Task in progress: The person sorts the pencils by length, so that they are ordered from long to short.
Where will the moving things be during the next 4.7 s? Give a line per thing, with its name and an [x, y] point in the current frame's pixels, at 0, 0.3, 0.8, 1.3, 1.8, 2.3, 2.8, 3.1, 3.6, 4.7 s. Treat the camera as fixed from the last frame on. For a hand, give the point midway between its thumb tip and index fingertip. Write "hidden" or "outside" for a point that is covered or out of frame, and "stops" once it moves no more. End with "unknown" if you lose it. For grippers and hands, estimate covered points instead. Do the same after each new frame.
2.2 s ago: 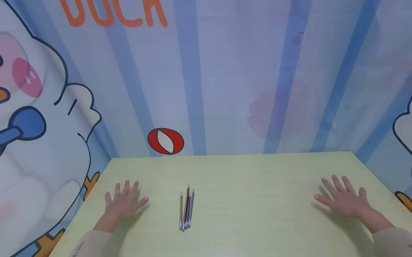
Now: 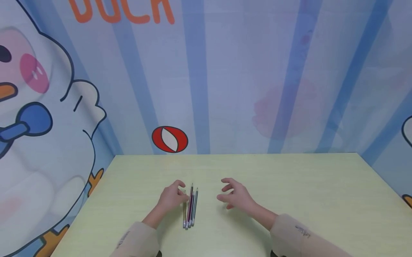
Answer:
red striped pencil: [190, 206] [190, 206] [190, 206] [190, 206] [189, 207] [188, 207] [189, 207] [190, 206] [190, 206] [215, 202]
teal striped pencil: [195, 206] [195, 206] [195, 206] [195, 206] [195, 207] [200, 207] [202, 206] [202, 206] [203, 206] [227, 202]
left hand: [188, 187] [190, 188] [191, 192] [191, 194] [191, 196] [191, 198] [192, 196] [192, 195] [192, 195] [215, 192]
right hand: [218, 183] [210, 186] [202, 191] [196, 194] [194, 196] [199, 197] [200, 197] [200, 198] [203, 198] [224, 195]

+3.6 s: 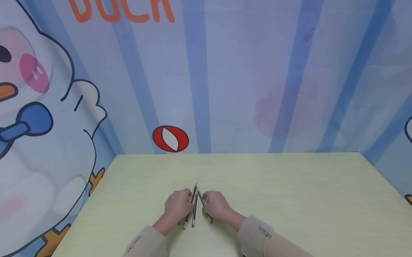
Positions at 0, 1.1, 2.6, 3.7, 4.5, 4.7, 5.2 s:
red striped pencil: [191, 206] [216, 201] [262, 217] stops
teal striped pencil: [204, 206] [227, 202] [281, 217] [282, 218] [278, 217] [277, 216] [273, 218]
left hand: [192, 194] [215, 191] [259, 207] stops
right hand: [203, 198] [224, 194] [272, 208] [273, 209] [270, 208] [269, 208] [265, 207]

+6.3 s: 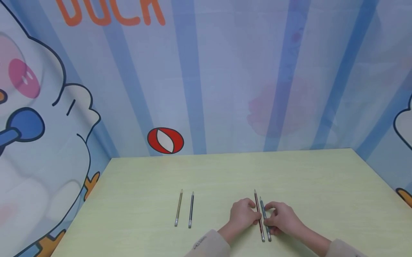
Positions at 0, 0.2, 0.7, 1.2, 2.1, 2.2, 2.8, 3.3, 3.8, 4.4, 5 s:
left hand: [254, 205] [254, 205] [254, 205] [254, 205] [221, 190] [213, 187] [183, 187] [179, 193] [181, 196] stops
right hand: [259, 209] [259, 209] [259, 208] [259, 209] [245, 198] [240, 196] [207, 200] [195, 196] [188, 199] [192, 200] [194, 198]

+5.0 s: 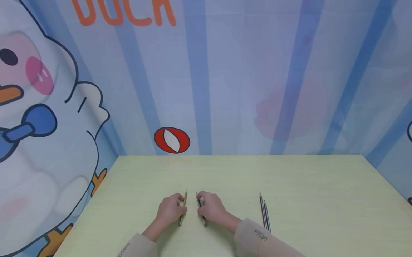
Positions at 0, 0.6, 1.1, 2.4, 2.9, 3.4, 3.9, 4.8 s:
yellow striped pencil: [183, 208] [194, 197] [215, 200] [249, 210] [269, 212] [278, 216] [281, 219] [279, 220]
dark blue striped pencil: [202, 209] [211, 202] [229, 202] [256, 211] [280, 208] [288, 209] [292, 207] [295, 208]
left hand: [186, 198] [196, 188] [216, 192] [248, 200] [266, 204] [272, 203] [277, 204] [275, 211]
right hand: [199, 198] [209, 191] [225, 190] [248, 199] [270, 196] [279, 196] [282, 194] [285, 196]

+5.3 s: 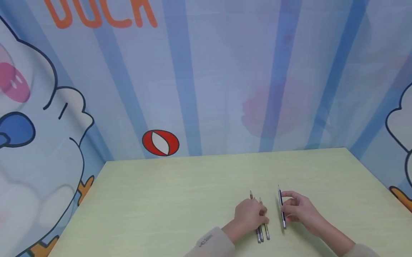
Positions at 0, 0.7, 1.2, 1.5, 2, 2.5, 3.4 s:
dark blue striped pencil: [282, 207] [281, 210] [276, 213] [274, 215] [272, 216] [272, 221] [269, 220]
right hand: [274, 195] [272, 197] [268, 200] [266, 203] [264, 205] stops

